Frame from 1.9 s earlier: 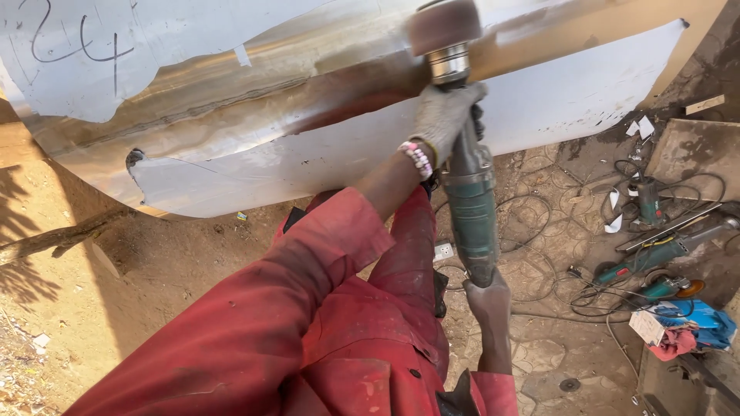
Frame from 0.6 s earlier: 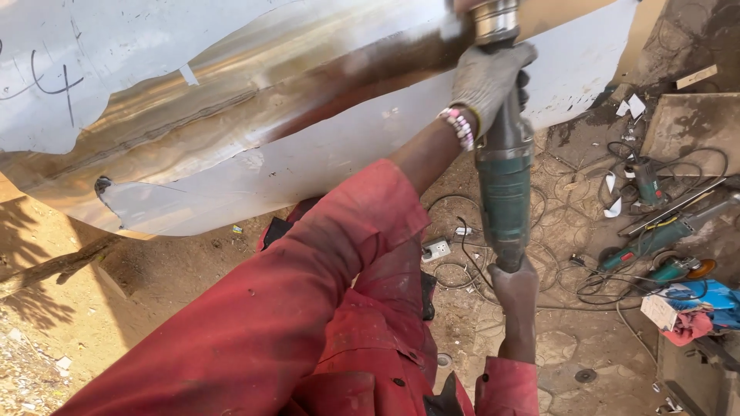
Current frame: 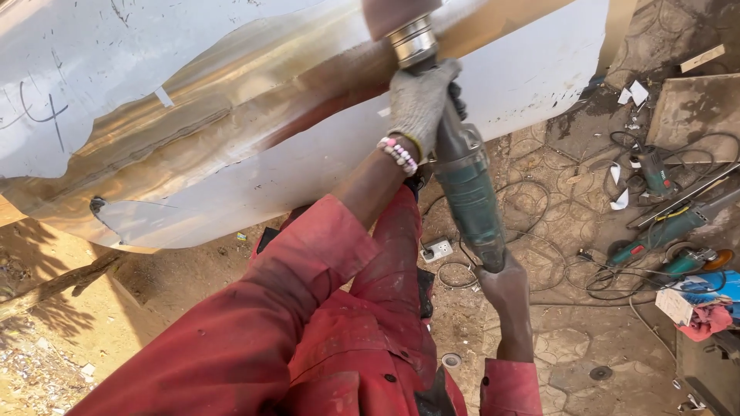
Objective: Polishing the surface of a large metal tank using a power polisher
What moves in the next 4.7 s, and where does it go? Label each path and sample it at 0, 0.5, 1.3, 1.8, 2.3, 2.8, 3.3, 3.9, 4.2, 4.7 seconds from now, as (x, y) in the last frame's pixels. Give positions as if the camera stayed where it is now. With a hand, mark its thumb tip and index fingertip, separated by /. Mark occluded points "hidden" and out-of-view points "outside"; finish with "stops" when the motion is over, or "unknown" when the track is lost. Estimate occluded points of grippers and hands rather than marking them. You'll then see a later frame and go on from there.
green power polisher with abrasive drum: (457, 144) (518, 129) (323, 191) (331, 193) (336, 198) (314, 199) (358, 186) (357, 187) (382, 177) (293, 208)
left hand: (458, 68)/(450, 72) (542, 43)/(533, 56) (279, 139)/(283, 146) (292, 138)/(294, 145) (297, 147)/(297, 152) (282, 148)/(276, 155) (335, 139)/(330, 144) (334, 136)/(329, 140) (363, 127)/(360, 133) (255, 162)/(251, 165)
right hand: (475, 270)/(487, 251) (511, 262)/(522, 253) (384, 284)/(399, 261) (384, 287)/(396, 277) (393, 287)/(404, 269) (377, 272)/(387, 254) (397, 272)/(406, 259) (397, 273)/(408, 258) (408, 274)/(415, 267) (356, 284)/(364, 265)

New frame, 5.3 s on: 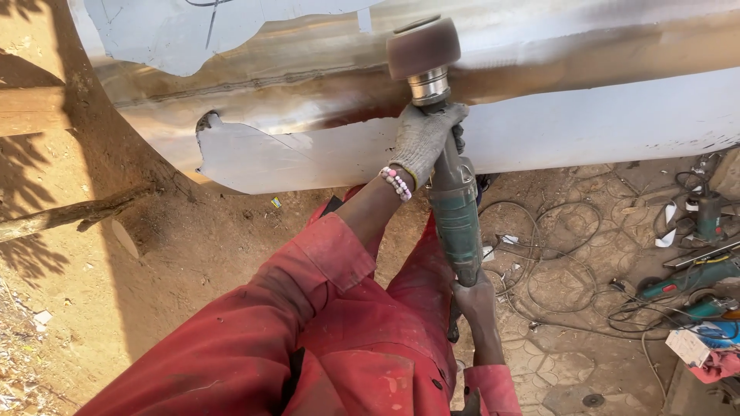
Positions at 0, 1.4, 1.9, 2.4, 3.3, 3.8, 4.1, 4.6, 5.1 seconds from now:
green power polisher with abrasive drum: (451, 171) (356, 176) (462, 175) (376, 177) (427, 184) (371, 184) (386, 184) (502, 171) (372, 182)
left hand: (466, 109)/(457, 114) (335, 109)/(328, 117) (473, 110)/(466, 118) (354, 115)/(346, 124) (434, 123)/(430, 135) (360, 123)/(351, 131) (376, 118)/(367, 129) (545, 110)/(537, 119) (355, 118)/(350, 129)
right hand: (454, 282)/(464, 273) (412, 283)/(419, 265) (466, 285)/(472, 278) (428, 263)/(432, 246) (449, 278)/(459, 267) (418, 274)/(428, 255) (423, 276)/(430, 258) (473, 281)/(481, 281) (417, 277)/(424, 259)

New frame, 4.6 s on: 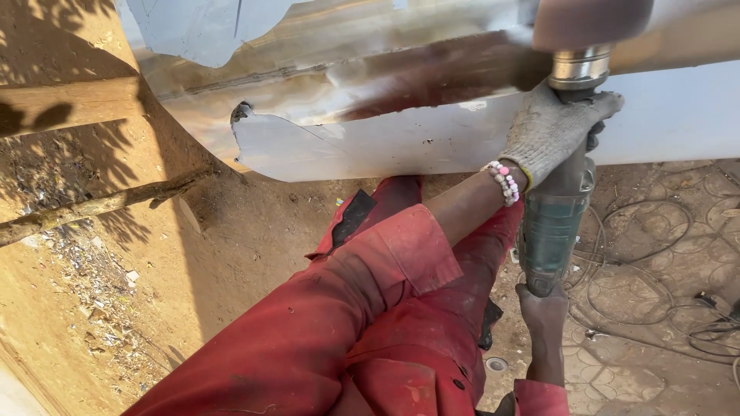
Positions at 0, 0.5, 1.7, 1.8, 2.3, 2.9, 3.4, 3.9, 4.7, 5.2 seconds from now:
green power polisher with abrasive drum: (561, 168) (410, 176) (378, 166) (395, 166) (384, 178) (434, 171) (354, 174) (362, 173) (355, 174) (419, 174)
left hand: (620, 99)/(609, 110) (391, 109)/(386, 121) (344, 99)/(340, 108) (362, 99)/(363, 112) (355, 116)/(350, 120) (422, 112)/(416, 116) (322, 106)/(314, 116) (336, 106)/(329, 112) (324, 107)/(318, 119) (403, 109)/(399, 115)
right hand: (520, 286)/(529, 287) (455, 277)/(465, 259) (437, 254)/(448, 242) (443, 261)/(456, 247) (438, 266)/(452, 252) (466, 277)/(478, 265) (420, 263)/(430, 251) (414, 276)/(426, 263) (416, 269)/(427, 256) (453, 287)/(469, 278)

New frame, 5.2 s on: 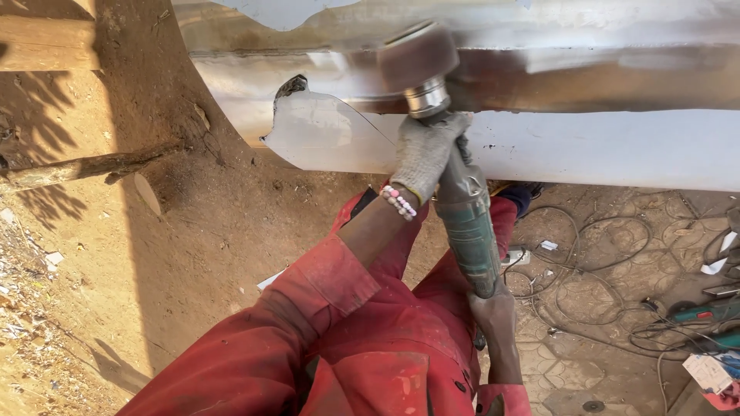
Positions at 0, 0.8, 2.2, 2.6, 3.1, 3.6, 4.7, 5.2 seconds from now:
green power polisher with abrasive drum: (459, 181) (528, 196) (529, 205) (425, 194) (369, 179) (306, 175) (276, 170) (283, 177)
left hand: (476, 118)/(464, 122) (583, 132)/(569, 145) (582, 149)/(567, 163) (429, 133)/(420, 138) (358, 114)/(347, 117) (274, 104)/(258, 107) (240, 103)/(227, 109) (247, 103)/(239, 113)
right hand: (470, 293)/(483, 284) (508, 301)/(518, 289) (513, 311)/(527, 301) (441, 297)/(455, 287) (405, 281)/(424, 262) (373, 267)/(383, 250) (357, 270)/(364, 251) (352, 279)/(364, 258)

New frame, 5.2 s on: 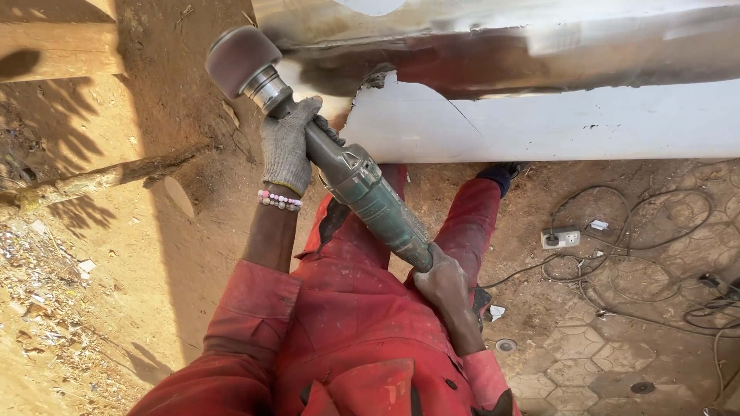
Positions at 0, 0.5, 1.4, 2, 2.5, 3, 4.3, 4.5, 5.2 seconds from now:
green power polisher with abrasive drum: (347, 169) (347, 165) (360, 163) (338, 159) (347, 167) (349, 168) (362, 168) (397, 172) (337, 163)
left hand: (322, 90)/(310, 103) (331, 87)/(318, 100) (357, 86)/(340, 98) (315, 82)/(297, 93) (327, 92)/(315, 106) (326, 90)/(315, 105) (345, 96)/(329, 109) (398, 101)/(384, 111) (315, 95)/(300, 102)
right hand: (416, 271)/(423, 248) (409, 271)/(414, 256) (413, 270)/(421, 253) (406, 260)/(412, 238) (414, 262)/(421, 239) (416, 260)/(423, 237) (420, 261)/(430, 240) (435, 272)/(448, 250) (412, 259)/(420, 233)

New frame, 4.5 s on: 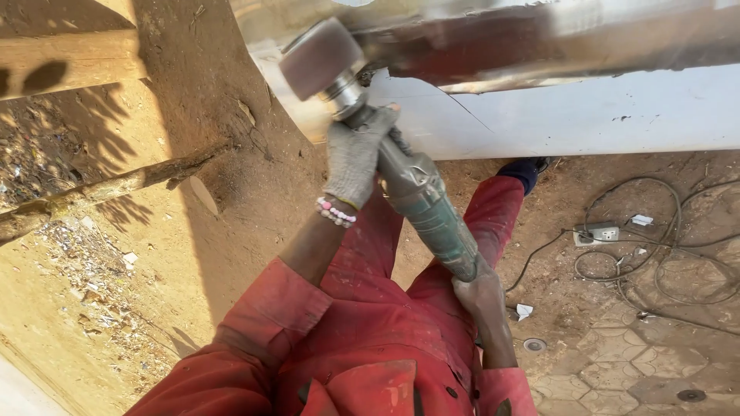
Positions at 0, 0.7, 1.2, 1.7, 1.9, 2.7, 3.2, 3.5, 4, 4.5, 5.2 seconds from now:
green power polisher with abrasive drum: (407, 176) (345, 169) (442, 180) (395, 171) (403, 177) (428, 179) (350, 172) (386, 173) (450, 180) (355, 162) (526, 177)
left hand: (402, 105)/(388, 115) (314, 102)/(301, 110) (439, 108)/(425, 118) (379, 97)/(373, 111) (395, 106)/(383, 117) (433, 100)/(419, 119) (323, 86)/(309, 101) (367, 90)/(356, 104) (466, 100)/(447, 113) (325, 85)/(298, 73) (588, 93)/(569, 111)
right hand: (452, 277)/(467, 254) (427, 264)/(437, 235) (475, 285)/(485, 271) (444, 271)/(457, 247) (456, 278)/(466, 257) (459, 301)/(468, 281) (422, 280)/(430, 261) (440, 290)/(457, 263) (467, 306)/(477, 291) (432, 283)/(433, 267) (496, 304)/(506, 306)

